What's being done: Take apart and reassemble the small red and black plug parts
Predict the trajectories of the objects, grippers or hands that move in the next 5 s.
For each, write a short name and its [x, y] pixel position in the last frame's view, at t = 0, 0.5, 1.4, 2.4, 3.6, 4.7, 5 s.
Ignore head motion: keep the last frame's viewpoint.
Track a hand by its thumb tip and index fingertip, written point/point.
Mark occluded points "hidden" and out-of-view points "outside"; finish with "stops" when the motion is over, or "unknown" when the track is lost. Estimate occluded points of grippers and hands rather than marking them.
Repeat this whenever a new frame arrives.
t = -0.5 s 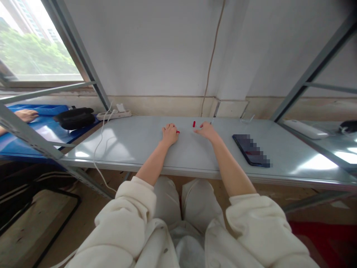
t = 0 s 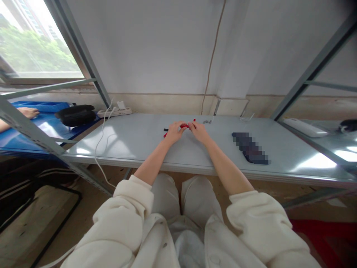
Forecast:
small red plug sleeve: [184, 126] [187, 123] [181, 122] [186, 127] [196, 124] stops
left hand: [186, 128]/[187, 125] [186, 124]/[186, 123] [180, 121]/[180, 121] [186, 124]/[186, 126] [180, 128]/[181, 129] [175, 127]/[177, 128] [171, 124]/[172, 126]
right hand: [189, 122]/[190, 130] [192, 119]/[192, 128] [192, 123]/[190, 122] [184, 131]/[186, 132] [194, 127]/[195, 128] stops

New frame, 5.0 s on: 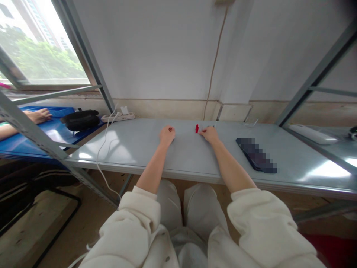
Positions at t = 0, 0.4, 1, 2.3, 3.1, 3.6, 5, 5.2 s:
small black plug sleeve: hidden hidden hidden [190, 127] [186, 127] [188, 130] [200, 132] [199, 132]
left hand: [173, 129]/[175, 131] [172, 134]/[173, 135] [174, 139]/[173, 139] [187, 128]/[187, 127] [182, 126]/[182, 126] [186, 127]/[185, 128] [184, 133]/[184, 134] [183, 133]/[184, 134]
right hand: [199, 132]/[201, 134] [198, 132]/[201, 134] [200, 132]/[202, 132] [195, 122]/[195, 132] [190, 128]/[190, 127] [190, 128]/[189, 129] [198, 134]/[200, 135] [198, 134]/[199, 135]

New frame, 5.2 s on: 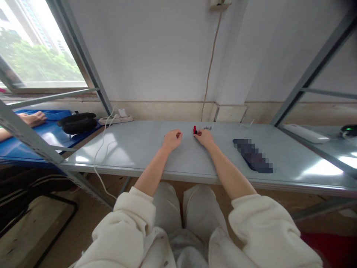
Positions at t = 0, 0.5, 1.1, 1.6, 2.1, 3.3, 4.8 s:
small red plug sleeve: hidden hidden hidden hidden [181, 134] [181, 128] [194, 137]
left hand: [181, 134]/[182, 135] [178, 132]/[179, 134] [167, 132]/[168, 132] [169, 140]/[168, 139] [186, 135]/[184, 134] [183, 129]/[182, 127] [196, 137]/[195, 136]
right hand: [195, 135]/[197, 136] [197, 136]/[197, 136] [199, 137]/[200, 137] [200, 139]/[203, 137] [187, 130]/[190, 137] [186, 131]/[185, 129] [201, 139]/[202, 139]

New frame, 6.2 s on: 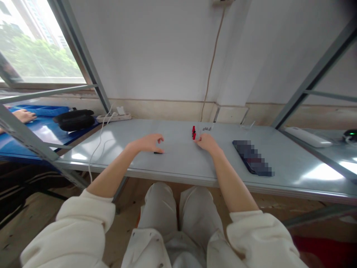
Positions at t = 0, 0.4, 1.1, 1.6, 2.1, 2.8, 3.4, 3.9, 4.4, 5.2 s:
small black plug sleeve: [158, 153] [164, 146] [179, 132] [179, 133] [180, 135] [183, 135] [185, 133] [185, 131] [181, 130] [185, 135]
left hand: [163, 150]/[164, 143] [164, 147]/[164, 147] [180, 134]/[179, 134] [180, 134]/[179, 134] [180, 135]/[180, 134] [182, 137]/[182, 135] [185, 134]/[185, 132] [183, 132]/[183, 132] [180, 126]/[180, 131] [187, 135]/[186, 134]
right hand: [194, 141]/[199, 142] [196, 143]/[200, 144] [206, 139]/[206, 137] [201, 139]/[202, 139] [201, 140]/[201, 139] [199, 141]/[201, 141] [190, 129]/[192, 139] [188, 131]/[189, 136] [187, 133]/[187, 131] [199, 138]/[199, 138]

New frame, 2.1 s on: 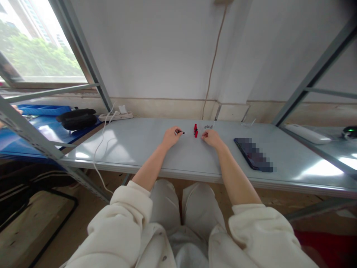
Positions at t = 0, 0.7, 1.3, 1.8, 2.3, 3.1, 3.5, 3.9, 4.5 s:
small black plug sleeve: [182, 132] [185, 133] [187, 131] [187, 129] [184, 128] [187, 132] [197, 135] stops
left hand: [182, 133]/[182, 132] [184, 134]/[184, 133] [187, 132]/[187, 130] [186, 130]/[185, 130] [182, 124]/[182, 129] [189, 132]/[187, 132] [199, 138]/[197, 138] [197, 140]/[195, 139] [195, 139]/[194, 138]
right hand: [202, 138]/[202, 137] [200, 139]/[203, 139] [192, 127]/[194, 137] [191, 129]/[191, 134] [189, 131]/[189, 129] [201, 136]/[201, 136] [204, 140]/[205, 139] [201, 141]/[202, 140] [201, 141]/[202, 140]

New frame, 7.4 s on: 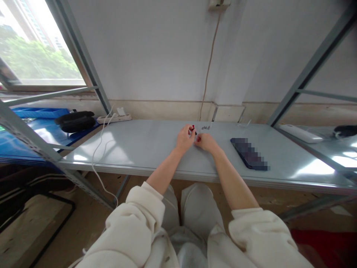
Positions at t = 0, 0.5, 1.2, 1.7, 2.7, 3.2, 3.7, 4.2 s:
small black plug sleeve: [195, 133] [193, 133] [197, 132] [198, 127] [194, 127] [166, 125] [160, 132] [160, 132]
left hand: [194, 131]/[193, 130] [194, 132]/[195, 131] [196, 132]/[198, 130] [195, 132]/[198, 124] [196, 130]/[196, 130] [168, 129]/[168, 130] [160, 136]/[160, 135] [160, 136]/[159, 136]
right hand: [196, 142]/[197, 143] [197, 143]/[197, 143] [195, 139]/[197, 139] [196, 131]/[198, 132] [196, 131]/[195, 131] [194, 132]/[193, 130] [197, 130]/[196, 130] [206, 134]/[205, 133]

